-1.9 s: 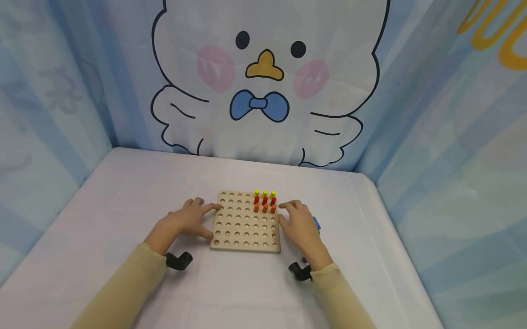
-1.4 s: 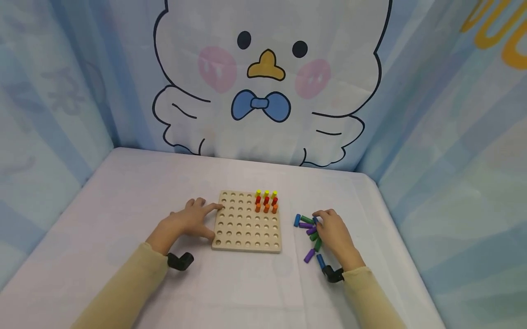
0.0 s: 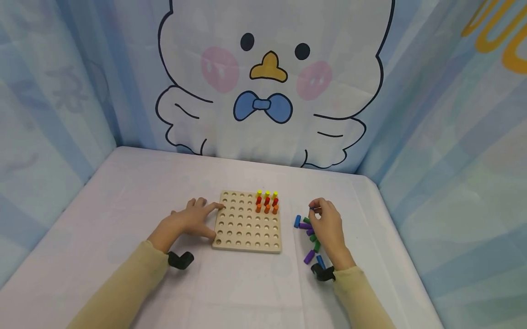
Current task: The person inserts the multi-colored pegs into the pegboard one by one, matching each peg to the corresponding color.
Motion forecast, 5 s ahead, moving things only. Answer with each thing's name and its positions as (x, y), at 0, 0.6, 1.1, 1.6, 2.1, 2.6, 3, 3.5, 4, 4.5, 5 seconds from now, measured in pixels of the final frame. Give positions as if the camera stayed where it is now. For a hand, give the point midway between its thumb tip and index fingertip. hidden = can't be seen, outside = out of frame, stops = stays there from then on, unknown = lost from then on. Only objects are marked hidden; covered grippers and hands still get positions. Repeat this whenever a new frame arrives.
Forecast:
blue peg: (315, 209) (293, 212) (277, 216) stops
blue peg: (297, 221) (297, 221) (297, 221) (297, 221) (297, 221) (297, 221) (298, 220) (296, 220) (295, 217) (292, 211) (285, 209)
right hand: (311, 209) (294, 209) (283, 212) (282, 213) (283, 208) (298, 208) (299, 216) (297, 220) (298, 219) (294, 212) (290, 208)

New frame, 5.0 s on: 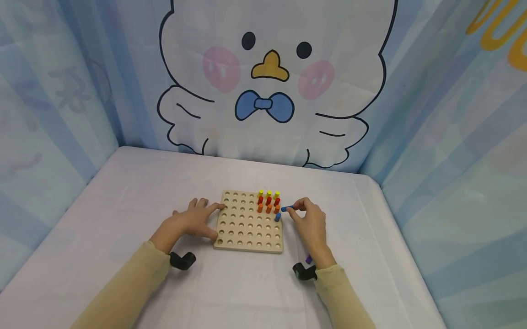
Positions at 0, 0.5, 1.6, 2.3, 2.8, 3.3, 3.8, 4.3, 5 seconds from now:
blue peg: (287, 208) (276, 212) (268, 217) stops
right hand: (292, 208) (284, 207) (273, 212) (272, 212) (280, 211) (297, 215) (314, 239) (323, 259) (329, 261)

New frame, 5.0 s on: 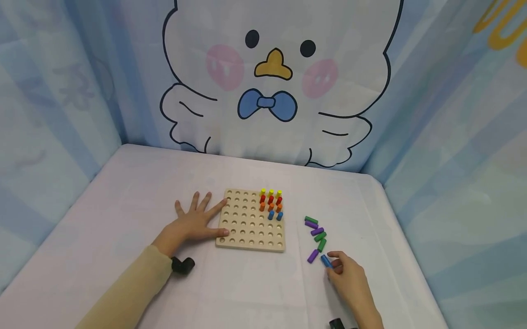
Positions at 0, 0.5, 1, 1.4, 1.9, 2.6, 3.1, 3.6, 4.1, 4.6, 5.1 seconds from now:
blue peg: (326, 262) (327, 249) (312, 229) (297, 222) (278, 212) (266, 212) (262, 214) stops
right hand: (330, 261) (331, 249) (319, 230) (304, 218) (287, 210) (274, 209) (270, 210) (269, 209) (267, 211) (273, 211) (296, 217)

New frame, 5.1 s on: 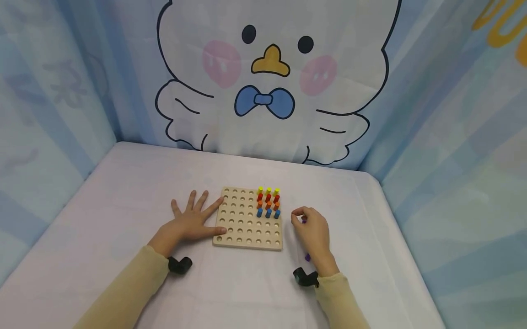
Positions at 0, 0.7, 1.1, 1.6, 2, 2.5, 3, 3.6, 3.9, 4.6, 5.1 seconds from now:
green peg: (318, 235) (318, 235) (316, 235) (314, 233) (310, 228) (288, 224) (279, 223) stops
right hand: (294, 215) (322, 235) (323, 237) (321, 234) (309, 228) (293, 220) (286, 219) (282, 215) (281, 215) (284, 217) (299, 228)

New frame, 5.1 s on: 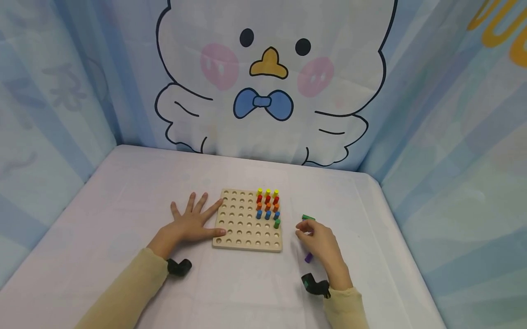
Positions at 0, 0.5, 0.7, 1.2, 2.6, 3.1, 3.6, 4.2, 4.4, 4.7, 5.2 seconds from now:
green peg: (320, 242) (320, 242) (317, 242) (316, 238) (280, 223) (271, 220) (269, 224) stops
right hand: (298, 230) (309, 240) (313, 242) (314, 239) (285, 217) (278, 216) (275, 218) (273, 219) (271, 220) (272, 220) (285, 214)

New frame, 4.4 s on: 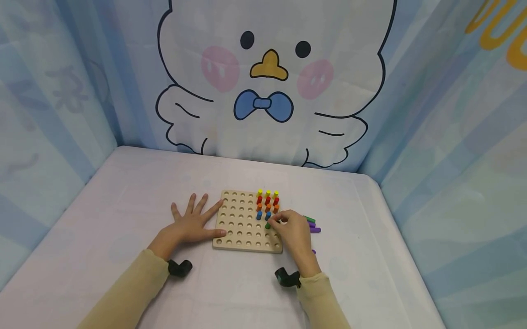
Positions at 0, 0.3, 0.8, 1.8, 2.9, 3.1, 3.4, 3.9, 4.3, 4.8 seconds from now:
green peg: (310, 220) (310, 220) (309, 220) (307, 219) (307, 216) (304, 215) (300, 215) (285, 217) (274, 216) (264, 218)
right hand: (272, 221) (272, 220) (285, 215) (313, 218) (310, 213) (306, 212) (300, 210) (287, 208) (278, 208) (268, 212)

